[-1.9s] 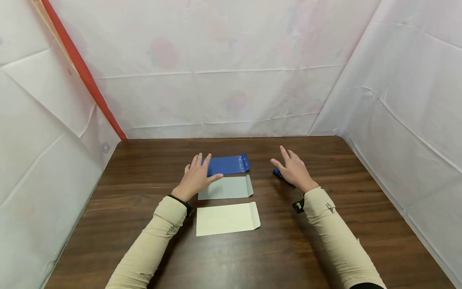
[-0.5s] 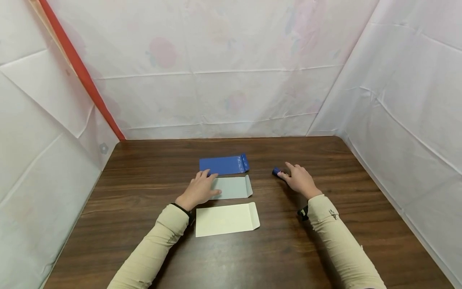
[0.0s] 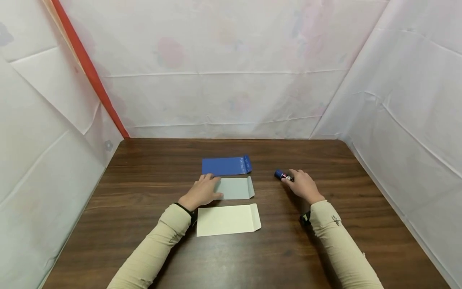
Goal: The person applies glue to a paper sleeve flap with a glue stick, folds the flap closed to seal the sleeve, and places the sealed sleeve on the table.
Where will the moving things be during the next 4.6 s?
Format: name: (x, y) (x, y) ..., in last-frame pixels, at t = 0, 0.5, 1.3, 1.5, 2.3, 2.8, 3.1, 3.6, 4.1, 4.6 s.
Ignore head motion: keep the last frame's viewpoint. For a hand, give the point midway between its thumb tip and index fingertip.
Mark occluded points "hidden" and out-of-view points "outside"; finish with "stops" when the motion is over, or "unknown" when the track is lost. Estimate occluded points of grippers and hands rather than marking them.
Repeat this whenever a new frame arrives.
glue stick: (287, 177) (287, 177) (288, 178) (288, 179) (283, 178) (278, 175) (275, 175) (270, 176) (263, 177) (257, 180)
blue glue stick cap: (279, 174) (279, 174) (279, 174) (279, 174) (275, 173) (269, 170) (266, 170) (259, 171) (251, 173) (245, 176)
left hand: (216, 187) (215, 190) (216, 193) (217, 194) (217, 196) (218, 193) (219, 191) (221, 187) (224, 183) (227, 181)
right hand: (281, 175) (280, 178) (281, 180) (281, 180) (276, 179) (270, 177) (267, 177) (261, 178) (254, 180) (248, 183)

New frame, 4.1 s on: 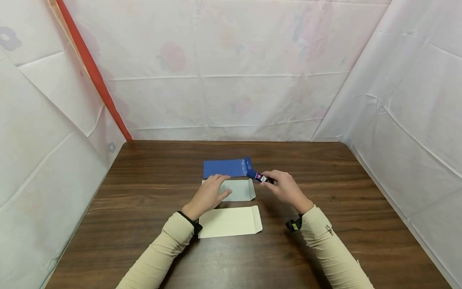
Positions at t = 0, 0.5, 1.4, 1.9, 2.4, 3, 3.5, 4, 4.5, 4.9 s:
glue stick: (263, 179) (258, 182) (252, 188) (252, 188) (252, 189) (254, 187) stops
blue glue stick cap: (252, 174) (246, 178) (239, 184) (239, 184) (239, 185) (237, 183) (236, 184) stops
left hand: (225, 185) (228, 183) (234, 184) (236, 185) (237, 188) (236, 187) (235, 188) (234, 186) stops
right hand: (255, 181) (249, 185) (243, 189) (242, 189) (243, 191) (248, 189) stops

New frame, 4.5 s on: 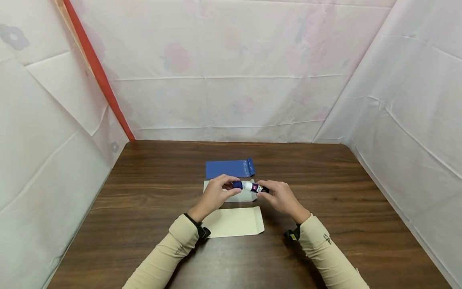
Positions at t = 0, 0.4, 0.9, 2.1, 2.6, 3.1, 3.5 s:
glue stick: (257, 188) (259, 187) (260, 185) (266, 178) stops
blue glue stick cap: (237, 185) (235, 184) (236, 186) (248, 182) (256, 187) (264, 190) (266, 190)
left hand: (234, 187) (234, 186) (233, 187) (245, 184) (253, 189) (260, 192) (262, 193)
right hand: (251, 190) (252, 189) (253, 188) (260, 180) stops

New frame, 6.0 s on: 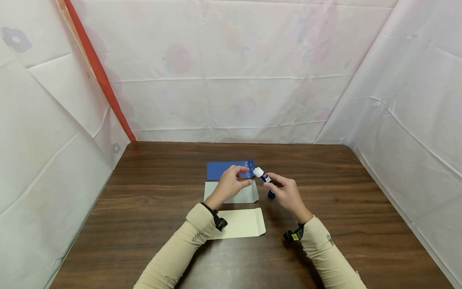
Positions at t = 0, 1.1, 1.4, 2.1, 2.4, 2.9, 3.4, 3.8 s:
glue stick: (265, 177) (259, 185) (258, 186) (257, 186) (257, 185) stops
right hand: (259, 179) (254, 188) (251, 189) (251, 189) (251, 187) (251, 188) (254, 191) (252, 192)

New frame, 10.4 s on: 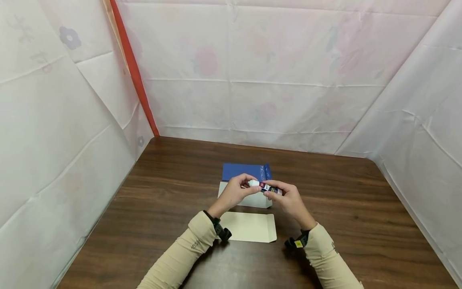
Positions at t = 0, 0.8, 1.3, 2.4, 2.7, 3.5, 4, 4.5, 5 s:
glue stick: (266, 187) (274, 189) (276, 190) (277, 200) (277, 201) (277, 202) (275, 209) (275, 207) (272, 218)
left hand: (253, 187) (246, 186) (242, 194) (244, 221) (243, 227) (238, 222) (239, 223) (239, 223) (242, 223)
right hand: (259, 189) (267, 190) (269, 192) (267, 202) (267, 203) (268, 204) (267, 210) (267, 209) (264, 220)

